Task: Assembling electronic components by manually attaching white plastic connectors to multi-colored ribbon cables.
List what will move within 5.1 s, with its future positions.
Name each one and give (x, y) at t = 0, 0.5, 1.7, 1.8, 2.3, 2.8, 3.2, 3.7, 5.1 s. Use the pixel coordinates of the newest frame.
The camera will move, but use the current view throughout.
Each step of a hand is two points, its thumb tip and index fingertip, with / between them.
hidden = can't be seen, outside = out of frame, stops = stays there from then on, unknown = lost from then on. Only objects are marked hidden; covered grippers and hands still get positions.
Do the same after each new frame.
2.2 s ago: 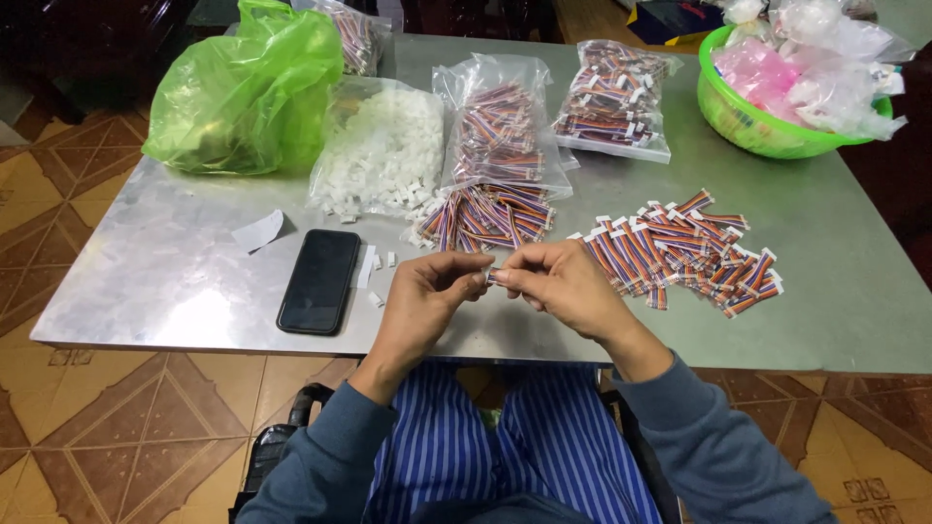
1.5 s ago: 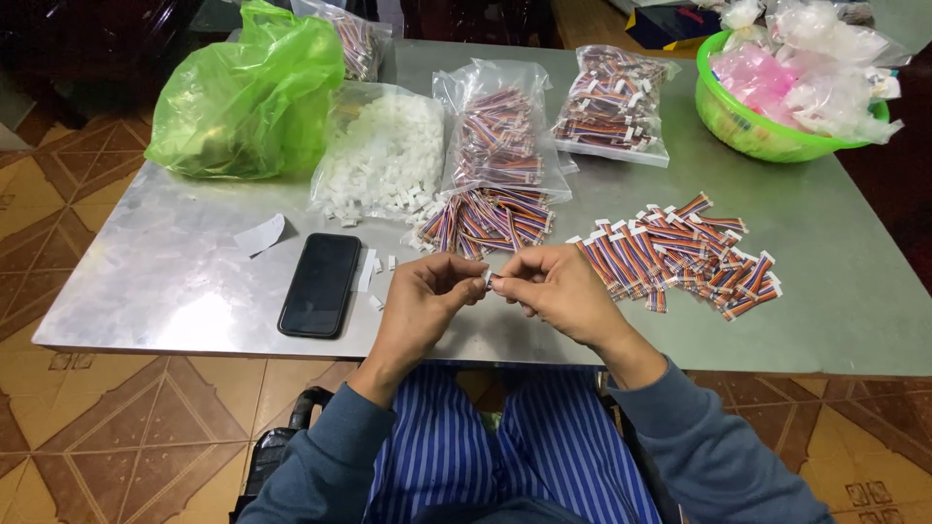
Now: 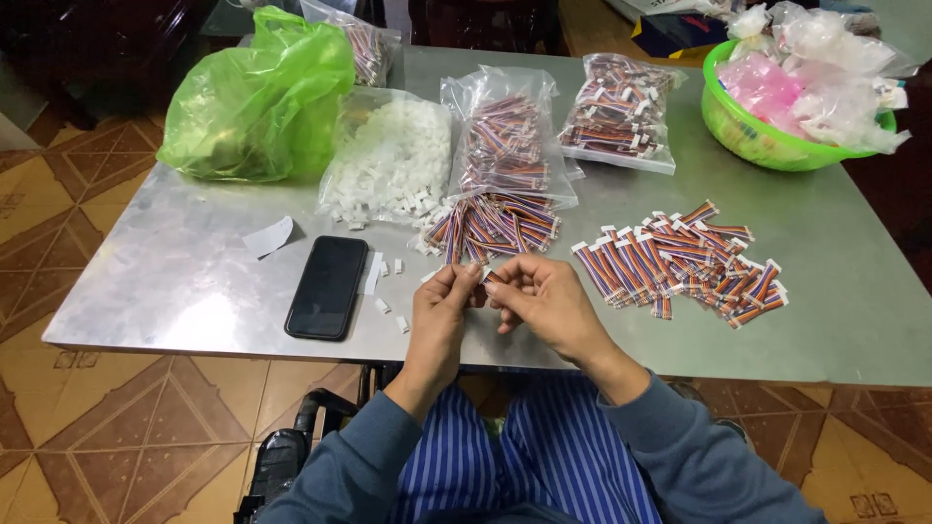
multi-colored ribbon cable: hidden hidden (514, 248) (513, 250) (494, 258) (511, 282) (502, 269) (509, 282) (506, 306)
left hand: (477, 265)/(485, 286) (479, 264)/(489, 280) (478, 273)/(480, 260) (485, 280)/(485, 263) (497, 290)/(478, 252) (514, 315)/(494, 262) (505, 291)/(508, 293) (511, 277)/(502, 275) (497, 269)/(487, 268)
right hand: (488, 288)/(489, 287) (486, 285)/(485, 290) (522, 266)/(528, 252) (516, 268)/(524, 251) (487, 281)/(488, 277) (502, 268)/(509, 266) (488, 279)/(494, 278) (500, 272)/(507, 276) (482, 301)/(491, 305)

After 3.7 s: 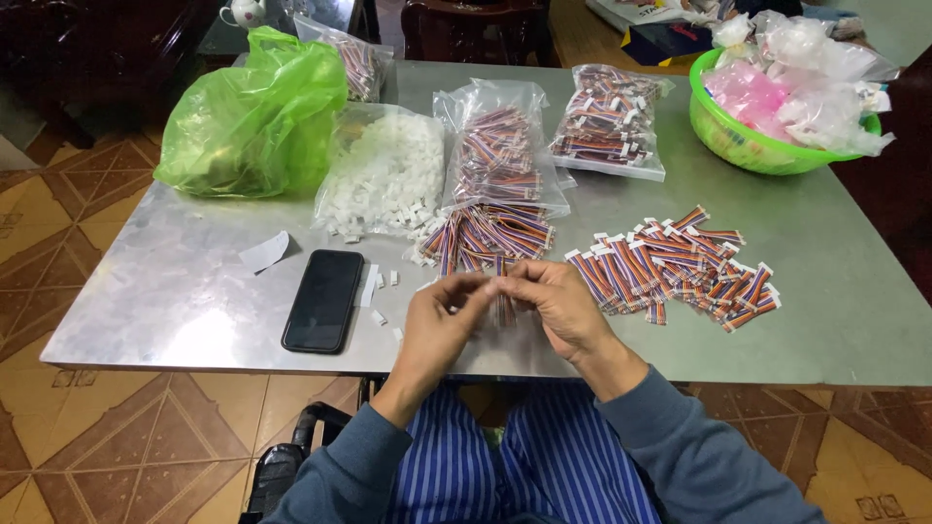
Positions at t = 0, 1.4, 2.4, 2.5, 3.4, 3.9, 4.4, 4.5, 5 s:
multi-colored ribbon cable: (502, 291) (500, 315) (484, 283) (486, 273) (498, 276) (502, 281) stops
left hand: (503, 286)/(496, 284) (489, 279)/(480, 278) (478, 269)/(477, 276) (485, 270)/(474, 260) (467, 274)/(468, 263) (471, 275)/(475, 264) stops
right hand: (493, 281)/(500, 285) (476, 310)/(485, 314) (478, 283)/(480, 295) (487, 273)/(487, 281) (497, 278)/(495, 281) (491, 284)/(489, 293) stops

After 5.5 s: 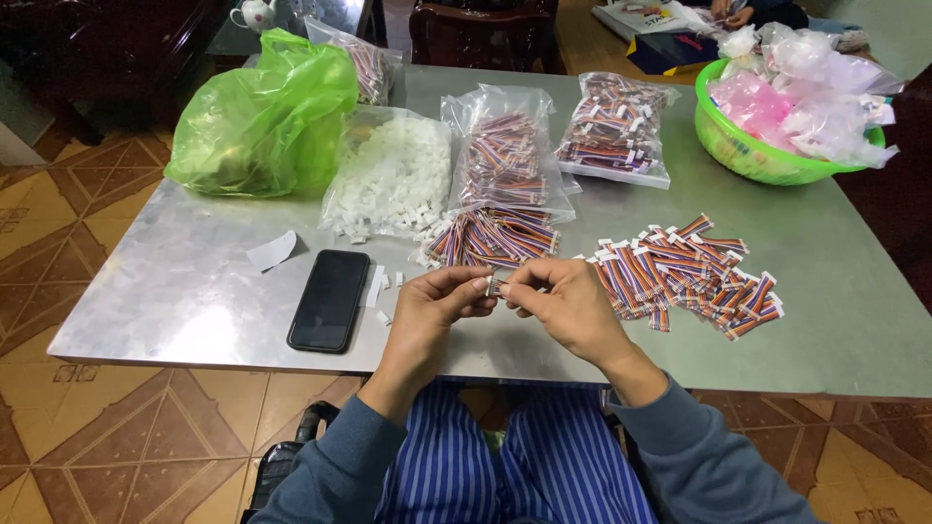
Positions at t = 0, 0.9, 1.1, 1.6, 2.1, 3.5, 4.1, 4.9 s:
right hand: (504, 292)/(505, 299) (510, 290)/(505, 290) (508, 290)/(509, 291) (510, 285)/(503, 296) (503, 301)/(509, 303) (501, 293)/(495, 288) (491, 294)/(490, 294) (488, 285)/(484, 289)

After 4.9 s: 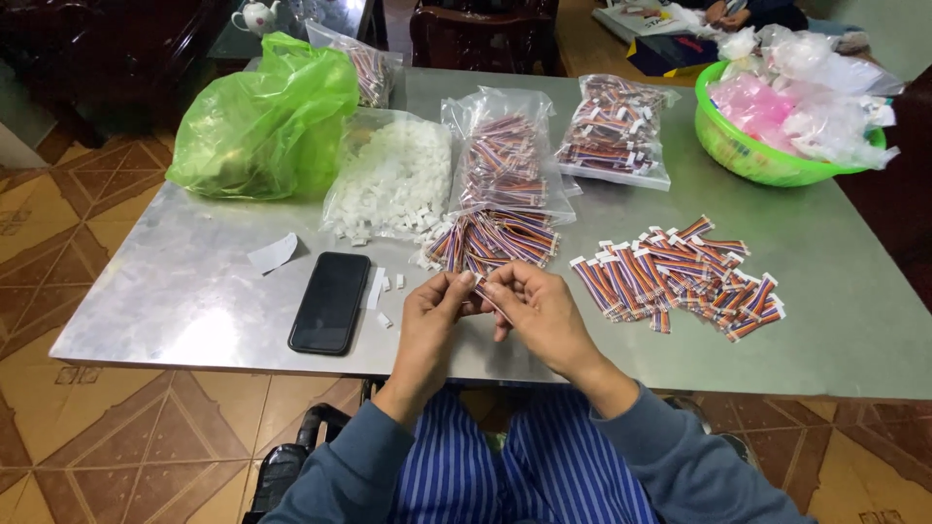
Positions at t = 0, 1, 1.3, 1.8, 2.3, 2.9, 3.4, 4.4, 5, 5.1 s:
multi-colored ribbon cable: (492, 295) (493, 292) (565, 261) hidden hidden hidden hidden hidden hidden hidden
white plastic connector: (479, 279) (481, 281) (543, 257) hidden hidden hidden hidden hidden hidden hidden
multi-colored ribbon cable: hidden hidden hidden hidden hidden hidden hidden (505, 262) (504, 287) (507, 288)
left hand: (472, 273)/(485, 287) (471, 275)/(480, 290) (449, 271)/(451, 265) (475, 296)/(478, 288) (482, 309)/(483, 303) (481, 291)/(481, 269) (449, 294)/(461, 283) (499, 295)/(474, 255) (504, 309)/(483, 266) (506, 314)/(487, 271)
right hand: (488, 286)/(484, 291) (480, 293)/(478, 303) (553, 262)/(550, 261) (533, 274)/(524, 248) (507, 288)/(516, 278) (505, 269)/(508, 266) (502, 292)/(496, 273) (490, 287)/(497, 287) (491, 273)/(504, 277) (494, 267)/(506, 273)

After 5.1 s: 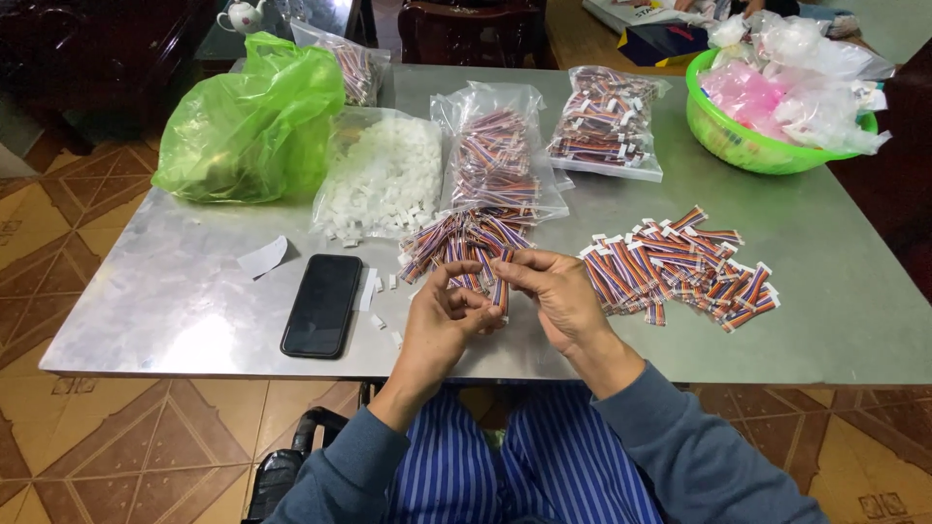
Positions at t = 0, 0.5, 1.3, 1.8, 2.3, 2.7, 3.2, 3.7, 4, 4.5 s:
multi-colored ribbon cable: (501, 285) (491, 318) (503, 323) (506, 318) (488, 285) (504, 277) (499, 279) (496, 281) (497, 282) (499, 288)
left hand: (501, 311)/(480, 268) (487, 285)/(481, 280) (493, 287)/(488, 285) (486, 279)/(484, 284) (486, 275)/(484, 277) (468, 331)/(473, 323) (478, 291)/(474, 274) (470, 276)/(477, 261) stops
right hand: (486, 265)/(499, 270) (468, 304)/(478, 305) (470, 307)/(485, 313) (478, 310)/(491, 311) (479, 280)/(474, 285) (496, 279)/(495, 279) (494, 279)/(494, 282) (487, 282)/(484, 287) (489, 286)/(486, 291) (494, 287)/(491, 295)

